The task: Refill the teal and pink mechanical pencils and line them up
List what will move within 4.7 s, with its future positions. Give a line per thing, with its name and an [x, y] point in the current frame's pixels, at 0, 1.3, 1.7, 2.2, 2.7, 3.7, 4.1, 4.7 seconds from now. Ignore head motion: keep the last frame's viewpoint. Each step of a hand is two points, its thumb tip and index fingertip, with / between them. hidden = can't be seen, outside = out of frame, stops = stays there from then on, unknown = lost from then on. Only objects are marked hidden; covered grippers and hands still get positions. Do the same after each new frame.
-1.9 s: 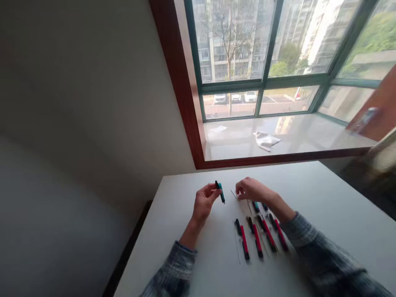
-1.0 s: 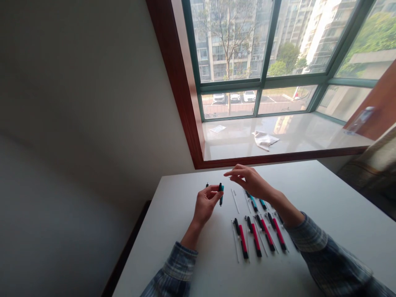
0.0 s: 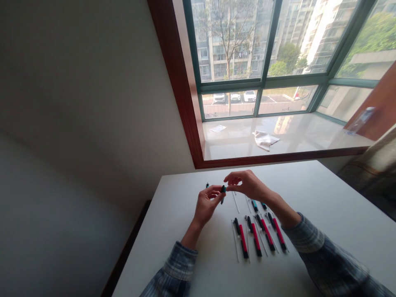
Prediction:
thin white refill: [236, 202] [229, 172] [225, 177] [224, 181] [222, 179] [228, 183] stops
right hand: [225, 188]/[225, 184] [228, 175]/[229, 175] [224, 181]/[225, 180] [236, 189]/[234, 186] [234, 190]/[228, 188] [233, 174]/[234, 169] [233, 174]/[234, 170] [231, 177]/[231, 171]

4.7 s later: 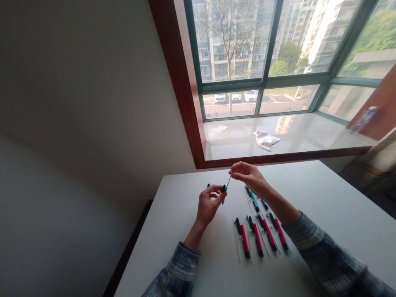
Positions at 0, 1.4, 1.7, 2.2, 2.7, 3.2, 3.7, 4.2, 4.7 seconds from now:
teal mechanical pencil: [224, 192] [214, 191] [215, 191] [217, 191] [220, 190] stops
black pencil grip section: [223, 188] [240, 173] [239, 175] [232, 181] [231, 184] [231, 183] [228, 186] stops
left hand: [227, 191]/[227, 189] [217, 190]/[220, 187] [217, 190]/[220, 187] [221, 190]/[224, 187] stops
right hand: [232, 176]/[231, 169] [239, 176]/[235, 171] [239, 178]/[235, 176] [232, 184]/[230, 182] [231, 186]/[229, 185] [232, 184]/[229, 183] [229, 185]/[231, 187] [232, 184]/[232, 184] [230, 183]/[233, 184]

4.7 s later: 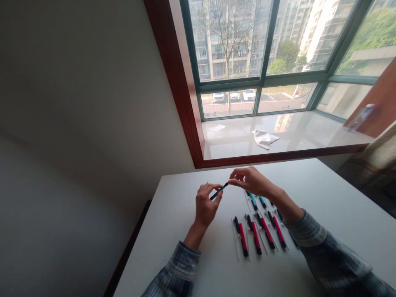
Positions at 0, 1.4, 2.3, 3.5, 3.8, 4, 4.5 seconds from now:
teal mechanical pencil: [220, 191] [220, 190] [223, 190] [217, 183] [216, 184] [214, 184] [211, 180]
black pencil grip section: [226, 185] [227, 185] [230, 186] [227, 178] [224, 181] [222, 180] [219, 180]
left hand: [222, 191]/[224, 188] [222, 191]/[224, 188] [224, 191]/[226, 190] [194, 178]/[203, 172] [194, 178]/[203, 174] [191, 176]/[203, 172] [204, 176]/[205, 176]
right hand: [229, 183]/[232, 183] [231, 184]/[232, 184] [229, 182]/[234, 185] [228, 177]/[229, 178] [224, 179]/[227, 180] [223, 178]/[225, 180] [221, 181]/[223, 182]

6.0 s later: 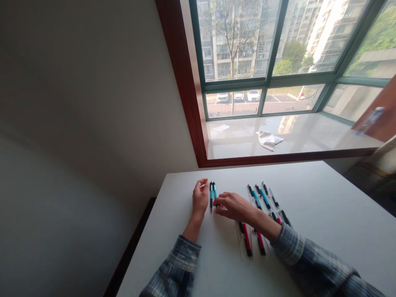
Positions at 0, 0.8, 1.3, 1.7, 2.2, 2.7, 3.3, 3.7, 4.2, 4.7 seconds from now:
teal mechanical pencil: [215, 193] [216, 193] [219, 183] stops
black pencil grip section: [250, 190] [250, 190] [250, 190] [250, 190] [250, 190] [252, 183] [233, 191] stops
left hand: [207, 182]/[208, 181] [211, 182]/[212, 181] [210, 181]/[211, 180] [215, 181]/[215, 180] [219, 180]/[220, 179] [222, 182]/[222, 180] [241, 192]/[238, 188] [240, 193]/[242, 191] stops
right hand: [216, 211]/[213, 207] [216, 212]/[213, 208] [222, 201]/[218, 196] [263, 191]/[253, 175] [259, 192]/[250, 176] [257, 188]/[250, 174] [250, 188]/[246, 181] [252, 181]/[249, 178] [247, 186]/[245, 186] [246, 190]/[244, 188]

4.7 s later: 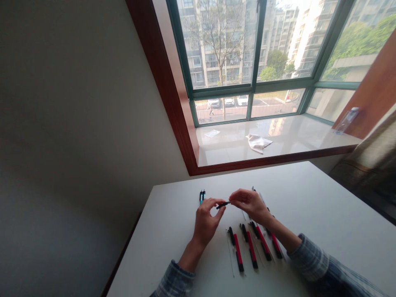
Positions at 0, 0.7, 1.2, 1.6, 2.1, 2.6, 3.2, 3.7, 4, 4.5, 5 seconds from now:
teal mechanical pencil: [248, 208] [248, 208] [248, 208] [248, 208] [248, 208] [248, 208] [240, 201] [225, 211] [224, 211] [223, 211] [225, 213]
black pencil grip section: [222, 205] [223, 205] [223, 206] [224, 206] [224, 204] [217, 198] [217, 197] [220, 198] [218, 197] [220, 198] [226, 203]
left hand: [225, 206]/[227, 204] [226, 207]/[228, 205] [226, 207]/[228, 205] [229, 209]/[230, 206] [227, 206]/[226, 200] [219, 199]/[216, 197] [223, 202]/[221, 199] [225, 204]/[225, 200] [225, 204]/[224, 200] [226, 205]/[225, 201] [232, 209]/[231, 207]
right hand: [231, 203]/[230, 201] [231, 202]/[230, 201] [231, 205]/[230, 204] [232, 204]/[234, 209] [231, 209]/[231, 209] [250, 211]/[238, 191] [244, 213]/[233, 184] [230, 225]/[218, 196] [239, 206]/[235, 197] [243, 201]/[242, 200] [236, 200]/[231, 198]

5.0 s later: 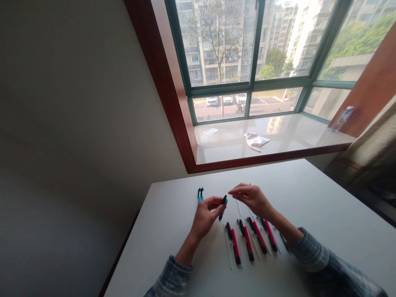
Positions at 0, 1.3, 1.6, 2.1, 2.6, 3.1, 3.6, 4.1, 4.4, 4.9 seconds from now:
teal mechanical pencil: [223, 209] [216, 203] [217, 203] [217, 202] [217, 203] [224, 202] [222, 202] [220, 203] [220, 203] [224, 204]
black pencil grip section: [224, 200] [214, 195] [215, 195] [215, 194] [216, 195] [222, 199] [222, 199] [220, 197] [220, 198] [224, 201]
thin white refill: [239, 208] [239, 208] [239, 208] [239, 208] [239, 208] [239, 208] [239, 208] [232, 206] [234, 188] [231, 190]
left hand: [229, 205]/[229, 203] [219, 199]/[218, 195] [220, 199]/[219, 195] [220, 199]/[219, 195] [220, 199]/[220, 196] [225, 203]/[226, 199] [226, 203]/[226, 200] [224, 202]/[223, 198] [224, 202]/[224, 199] [226, 205]/[227, 201]
right hand: [234, 196]/[229, 194] [238, 194]/[237, 197] [236, 201]/[235, 201] [231, 204]/[230, 208] [232, 207]/[232, 213] [231, 195]/[229, 193] [235, 189]/[235, 190] [238, 204]/[236, 207] [235, 188]/[234, 186] [232, 192]/[233, 190]

